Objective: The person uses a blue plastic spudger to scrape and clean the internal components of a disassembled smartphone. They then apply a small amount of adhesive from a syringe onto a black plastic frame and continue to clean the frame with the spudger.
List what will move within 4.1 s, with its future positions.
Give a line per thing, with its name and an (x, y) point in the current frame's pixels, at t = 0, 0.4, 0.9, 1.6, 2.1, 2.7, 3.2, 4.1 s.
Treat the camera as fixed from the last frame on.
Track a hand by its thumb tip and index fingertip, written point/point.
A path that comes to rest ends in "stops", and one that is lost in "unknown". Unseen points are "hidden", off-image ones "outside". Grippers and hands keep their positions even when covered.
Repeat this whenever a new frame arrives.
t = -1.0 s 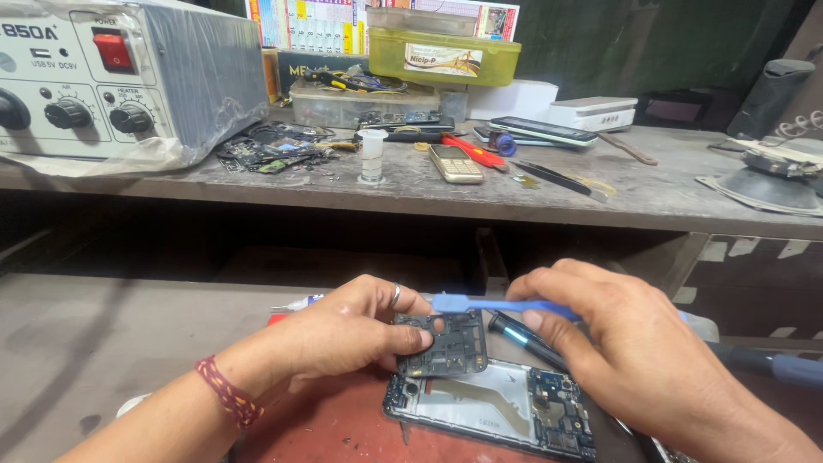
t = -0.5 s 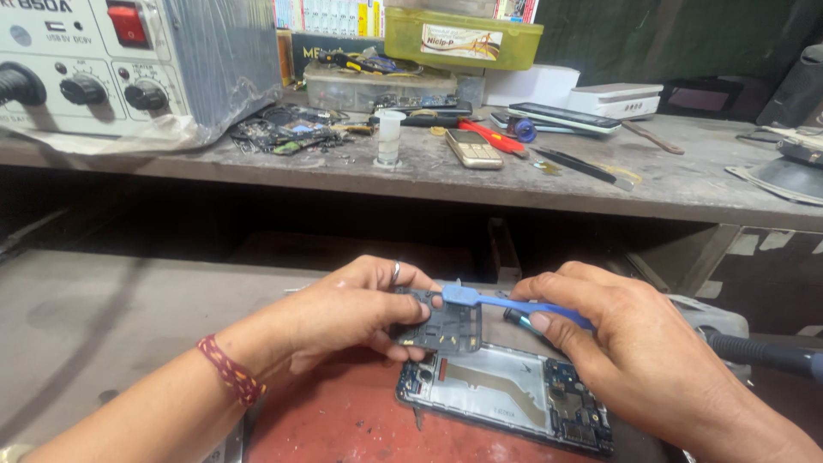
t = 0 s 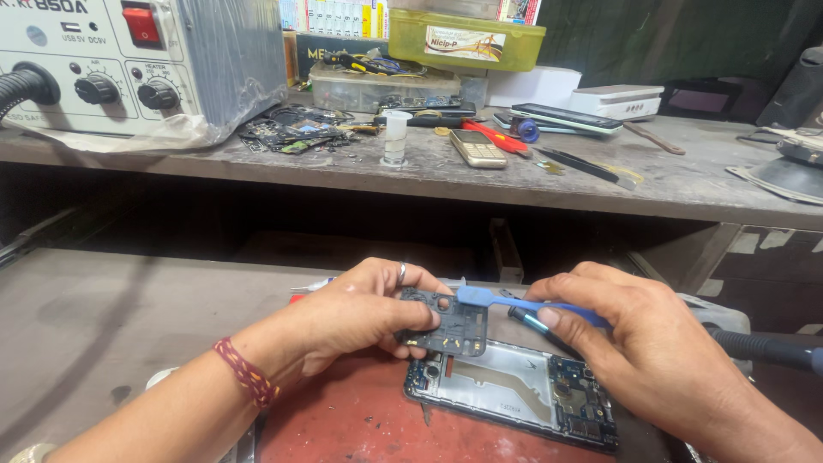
blue plastic spudger: (561, 307) (556, 311) (549, 326) (554, 321) (554, 321) (550, 334) (547, 336) (544, 327)
right hand: (548, 320)/(537, 308) (540, 324)/(531, 313) (531, 344)/(527, 328) (538, 339)/(529, 325) (528, 333)/(524, 320) (529, 350)/(523, 330) (534, 356)/(519, 341) (539, 338)/(520, 326)

